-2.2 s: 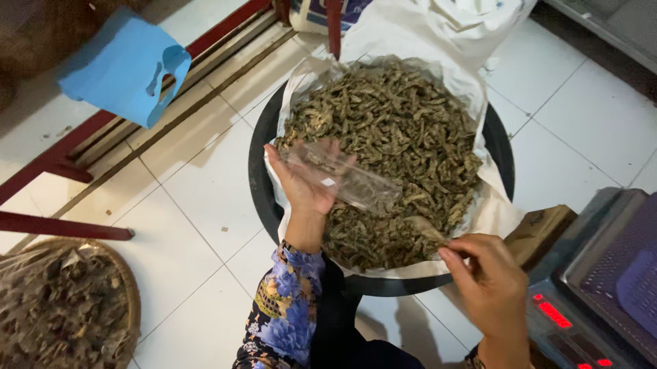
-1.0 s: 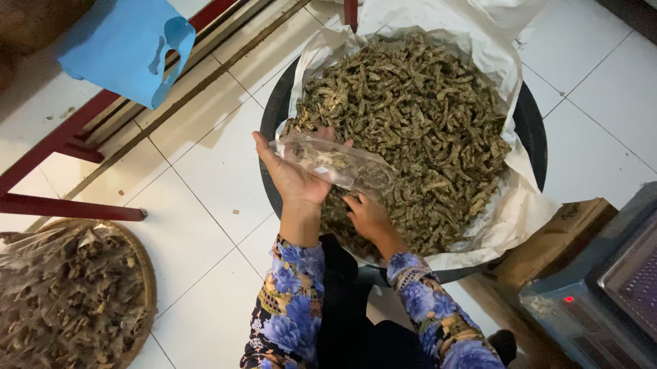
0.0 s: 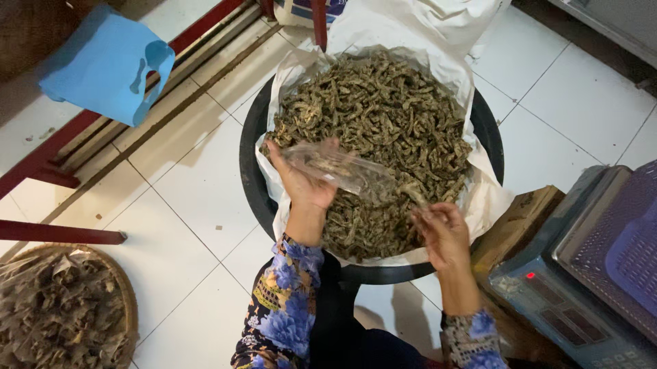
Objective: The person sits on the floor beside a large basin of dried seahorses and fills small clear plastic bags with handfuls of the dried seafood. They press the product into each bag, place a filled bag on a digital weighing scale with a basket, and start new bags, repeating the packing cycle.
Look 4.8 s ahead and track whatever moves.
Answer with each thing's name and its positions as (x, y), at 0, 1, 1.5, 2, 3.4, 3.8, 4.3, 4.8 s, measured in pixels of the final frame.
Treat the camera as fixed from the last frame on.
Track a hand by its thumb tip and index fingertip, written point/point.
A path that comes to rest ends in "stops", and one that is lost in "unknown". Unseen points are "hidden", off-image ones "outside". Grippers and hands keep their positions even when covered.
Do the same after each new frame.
small clear plastic bag: (339, 171) (356, 179) (332, 173) (325, 174) (364, 184) (361, 179) (327, 171) (327, 173)
tan dried seafood piece: (414, 196) (355, 186) hidden hidden hidden hidden hidden hidden
thin dried seafood piece: hidden hidden hidden (390, 216) (393, 195) hidden hidden hidden
left hand: (268, 146)/(308, 138) (294, 142)/(331, 136) (261, 147)/(308, 139) (249, 153)/(293, 126) (288, 154)/(331, 133) (295, 150)/(339, 133) (248, 151)/(294, 141) (238, 153)/(287, 140)
right hand: (427, 212)/(433, 207) (375, 214)/(371, 204) (372, 206)/(373, 192) (405, 236)/(411, 229) (397, 223)/(404, 220) (393, 211)/(379, 188) (419, 205)/(418, 195) (353, 224)/(347, 215)

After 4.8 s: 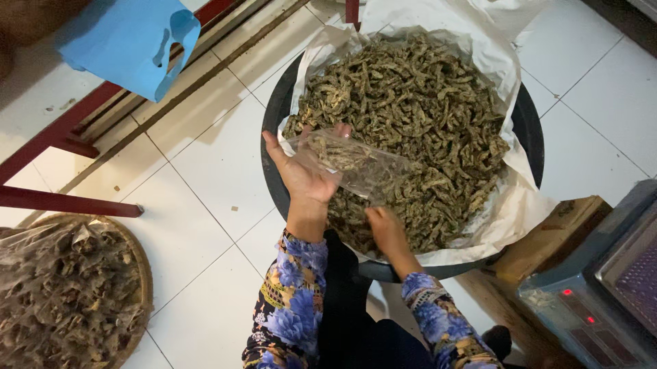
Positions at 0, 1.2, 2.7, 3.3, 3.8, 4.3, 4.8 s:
small clear plastic bag: (352, 164) (392, 174) (297, 159) (325, 152) (362, 165) (370, 168) (364, 168)
long pale dried seafood piece: hidden hidden hidden (408, 196) (443, 213) (368, 182) hidden
left hand: (263, 138)/(312, 125) (317, 140)/(362, 121) (215, 157)/(279, 130) (244, 142)/(297, 119) (284, 135)/(328, 108) (303, 137)/(345, 119) (298, 134)/(344, 120)
right hand: (372, 216)/(366, 206) (402, 207)/(398, 184) (311, 157)/(311, 145) (429, 195)/(433, 179) (466, 226)/(480, 210) (398, 206)/(397, 193) (396, 188)/(394, 174)

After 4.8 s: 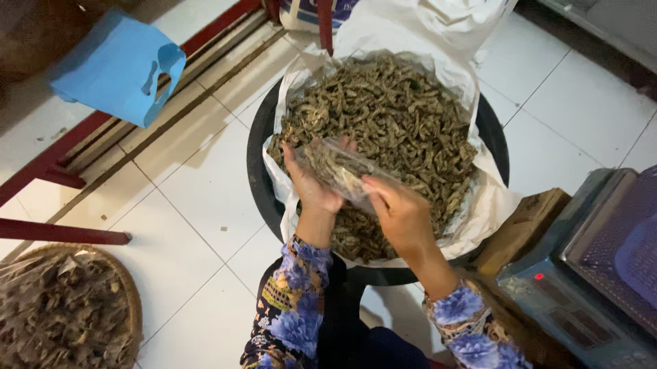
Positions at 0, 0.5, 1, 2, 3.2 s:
small clear plastic bag: (344, 175) (316, 170) (323, 171) (336, 171) (372, 184)
thin dried seafood piece: hidden hidden hidden (395, 219) (373, 199)
left hand: (281, 149)/(324, 134) (243, 157)/(295, 136) (246, 155)/(300, 138) (262, 152)/(311, 131) (321, 157)/(371, 145)
right hand: (374, 190)/(371, 177) (341, 204)/(334, 188) (339, 231)/(340, 227) (424, 232)/(418, 225) (386, 211)/(390, 203)

